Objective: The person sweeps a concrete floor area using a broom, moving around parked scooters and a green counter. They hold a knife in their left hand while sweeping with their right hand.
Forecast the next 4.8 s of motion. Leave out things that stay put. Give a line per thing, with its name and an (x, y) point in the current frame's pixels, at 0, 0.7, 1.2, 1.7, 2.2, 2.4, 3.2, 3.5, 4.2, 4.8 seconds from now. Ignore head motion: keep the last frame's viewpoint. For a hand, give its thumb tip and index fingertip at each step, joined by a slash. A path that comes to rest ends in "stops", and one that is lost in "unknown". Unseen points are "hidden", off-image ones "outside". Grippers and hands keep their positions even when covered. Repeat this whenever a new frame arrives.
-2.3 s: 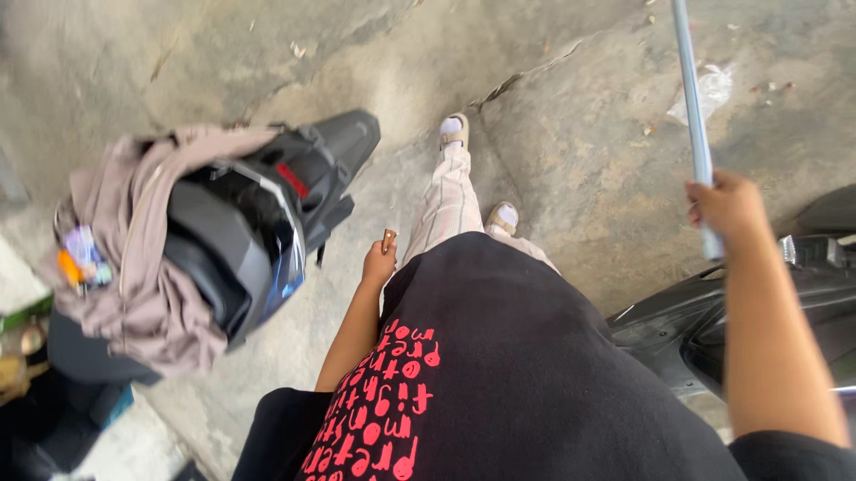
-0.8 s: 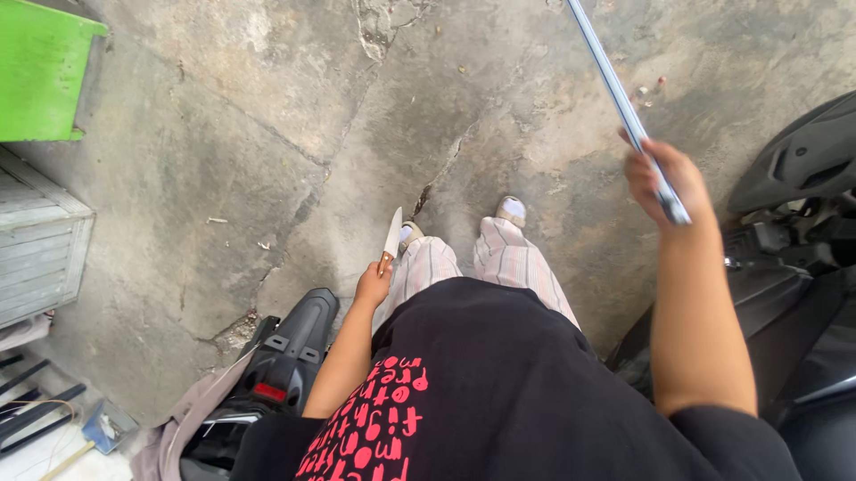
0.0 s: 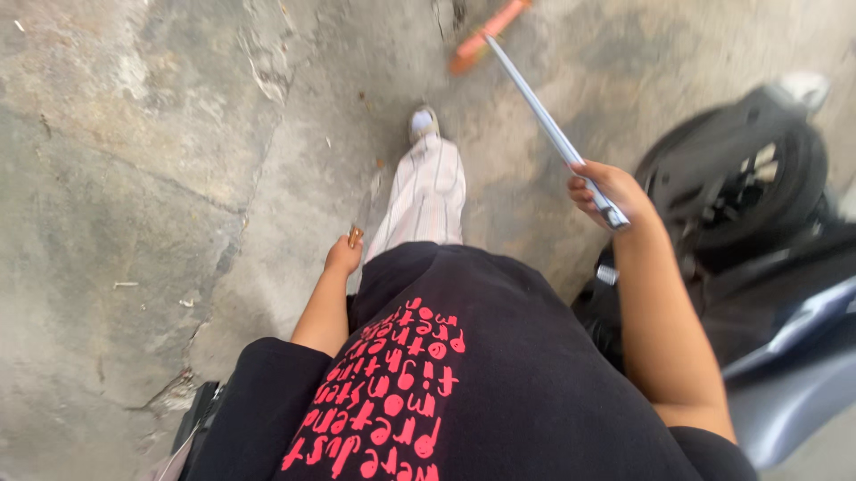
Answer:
broom with orange head and pale blue handle: (538, 110) outside outside outside (483, 33) outside outside (330, 78) outside outside
kitchen knife with wooden handle: (356, 234) (340, 108) (467, 31) (553, 88) (665, 112) (645, 66) (525, 27) (449, 106) (419, 149) (329, 116)
left hand: (364, 236)/(353, 238) (349, 102)/(344, 115) (478, 21)/(477, 46) (582, 73)/(588, 84) (663, 100)/(666, 113) (637, 56)/(646, 66) (539, 4)/(549, 22) (472, 91)/(482, 105) (434, 139)/(447, 149) (344, 106)/(358, 122)
right hand: (581, 171)/(578, 175) outside outside outside outside outside outside outside outside outside

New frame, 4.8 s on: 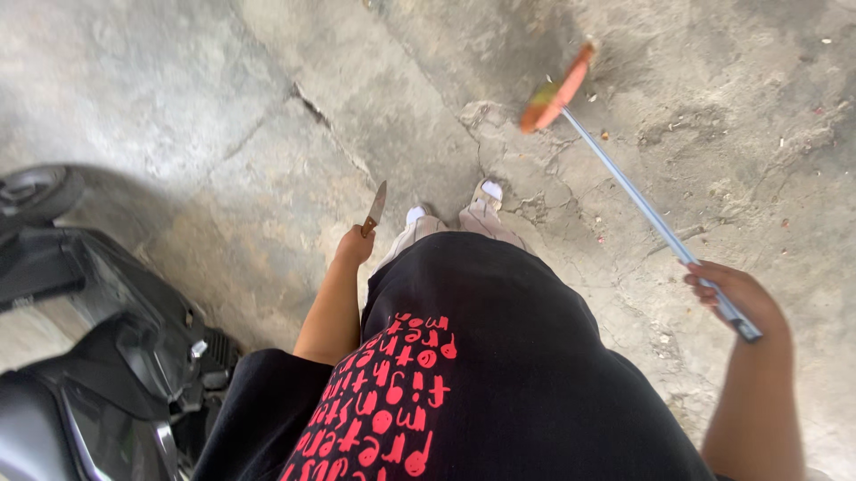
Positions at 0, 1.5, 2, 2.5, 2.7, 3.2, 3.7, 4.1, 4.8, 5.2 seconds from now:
broom with orange head and pale blue handle: (633, 195) outside outside outside outside outside outside outside outside outside
kitchen knife with wooden handle: (376, 210) (328, 31) outside outside outside outside outside outside outside outside
left hand: (374, 230)/(364, 230) (343, 24)/(339, 53) outside/(370, 23) outside/(330, 5) outside/(337, 5) outside outside outside outside outside
right hand: (690, 267)/(679, 268) outside outside outside outside outside outside outside outside outside

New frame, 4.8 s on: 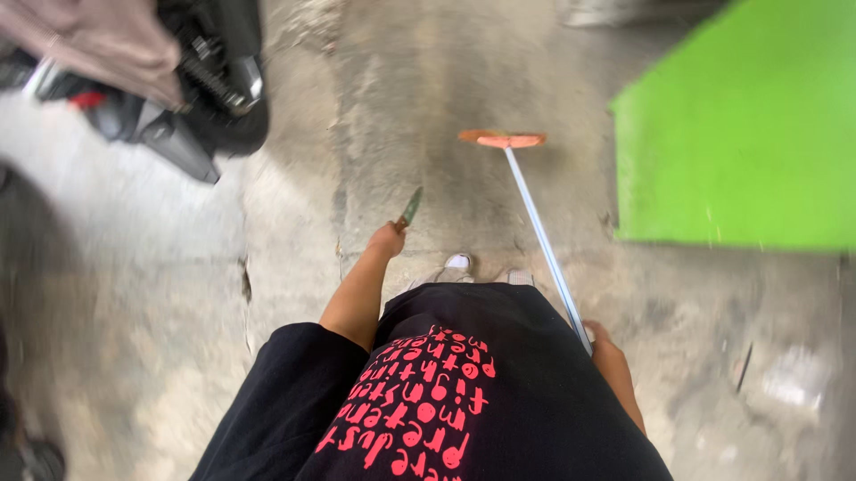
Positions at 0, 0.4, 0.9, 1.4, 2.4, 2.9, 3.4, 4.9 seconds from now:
broom with orange head and pale blue handle: (539, 230) (494, 134) outside outside outside outside outside outside
kitchen knife with wooden handle: (409, 210) (349, 236) (398, 92) (318, 54) outside outside outside (416, 21)
left hand: (407, 232)/(397, 229) (362, 242)/(353, 253) (402, 111)/(394, 118) (329, 61)/(327, 80) outside outside outside (432, 20)/(433, 41)
right hand: (580, 348)/(585, 333) (562, 190)/(555, 191) outside outside outside outside outside outside

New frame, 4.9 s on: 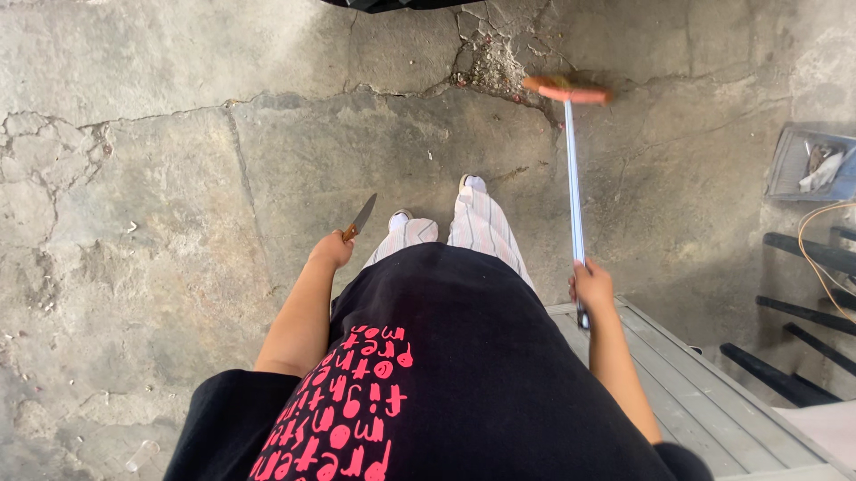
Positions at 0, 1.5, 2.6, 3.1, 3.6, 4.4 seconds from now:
broom with orange head and pale blue handle: (574, 191) (507, 158) (457, 215) (461, 226) (470, 224) (456, 224)
kitchen knife with wooden handle: (360, 219) (310, 257) (320, 274) (320, 246) (323, 263) (322, 255)
left hand: (352, 239)/(342, 237) (308, 282)/(301, 280) (315, 292)/(308, 290) (313, 267)/(306, 261) (314, 282)/(306, 277) (316, 279)/(310, 274)
right hand: (576, 260)/(572, 260) (511, 217)/(510, 222) (474, 307)/(479, 297) (472, 295)/(475, 289) (481, 294)/(482, 291) (486, 314)/(482, 310)

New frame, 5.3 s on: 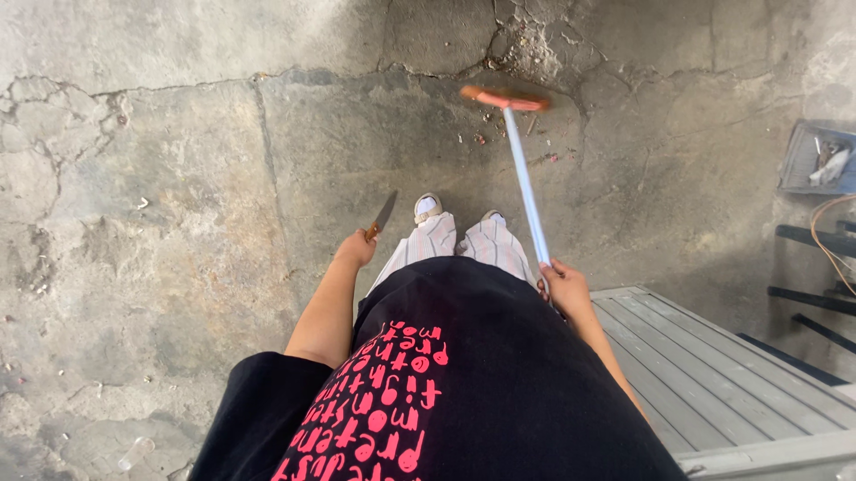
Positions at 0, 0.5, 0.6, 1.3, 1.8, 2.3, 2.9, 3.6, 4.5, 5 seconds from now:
broom with orange head and pale blue handle: (527, 190) (476, 128) (475, 133) (641, 216) (607, 195) (567, 175) (539, 125) (476, 119) (250, 69) outside
kitchen knife with wooden handle: (383, 216) (374, 226) (370, 228) (401, 215) (441, 264) (473, 249) (451, 279) (397, 179) (461, 166) (423, 138)
left hand: (374, 236)/(364, 233) (368, 247)/(358, 246) (366, 250)/(357, 248) (398, 239)/(387, 238) (448, 278)/(435, 283) (479, 270)/(464, 272) (459, 287)/(447, 292) (414, 206)/(409, 212) (481, 170)/(484, 180) (446, 140)/(445, 154)
right hand: (543, 263)/(541, 259) (507, 214)/(509, 199) (507, 218)/(508, 203) (684, 299)/(691, 294) (647, 240)/(656, 240) (622, 210)/(622, 208) (597, 151)/(600, 153) (570, 123)/(566, 120) (318, 33)/(324, 34) outside

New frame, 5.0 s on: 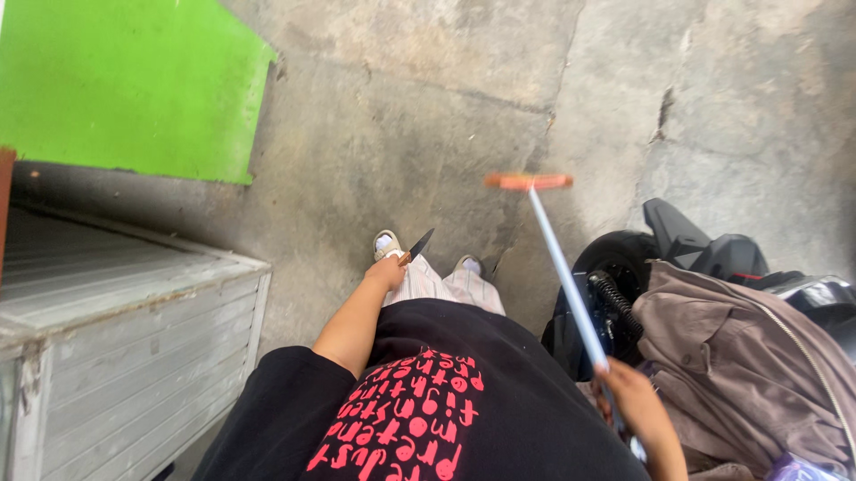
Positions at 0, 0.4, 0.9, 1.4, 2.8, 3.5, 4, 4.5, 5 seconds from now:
broom with orange head and pale blue handle: (568, 287) (558, 242) (611, 53) outside outside (364, 156) (116, 196) (92, 204) (140, 199)
kitchen knife with wooden handle: (416, 249) (441, 209) (435, 137) (435, 123) (515, 195) (366, 270) (404, 319) (360, 276) (335, 305)
left hand: (406, 268)/(397, 263) (431, 230)/(425, 226) (440, 144)/(428, 146) (445, 132)/(434, 142) (528, 189)/(534, 196) (384, 270)/(390, 277) (405, 305)/(425, 302) (362, 268)/(376, 274) (350, 302)/(360, 307)
right hand: (598, 368)/(593, 377) (579, 300)/(579, 309) (663, 133)/(654, 141) outside/(672, 8) outside (415, 99)/(406, 99) (162, 160)/(166, 162) (138, 187)/(149, 188) (199, 170)/(206, 172)

